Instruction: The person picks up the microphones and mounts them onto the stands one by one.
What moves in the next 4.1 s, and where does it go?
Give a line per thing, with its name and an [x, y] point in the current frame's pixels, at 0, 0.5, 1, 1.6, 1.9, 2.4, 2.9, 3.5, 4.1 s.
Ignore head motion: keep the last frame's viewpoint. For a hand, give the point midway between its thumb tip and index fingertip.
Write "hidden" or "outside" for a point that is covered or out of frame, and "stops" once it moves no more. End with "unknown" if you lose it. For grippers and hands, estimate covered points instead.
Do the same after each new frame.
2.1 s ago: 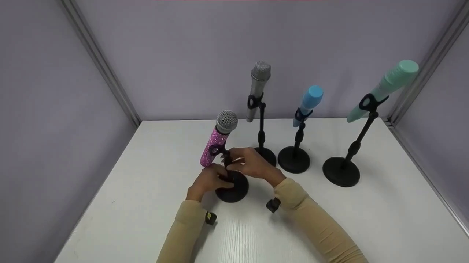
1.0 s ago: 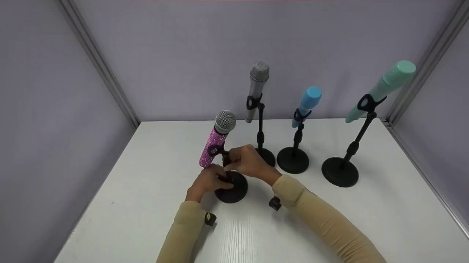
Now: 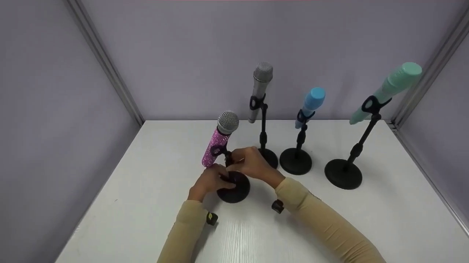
right hand: [227, 167] [226, 166] [226, 166] [226, 166] [226, 167] [235, 171] [239, 185] stops

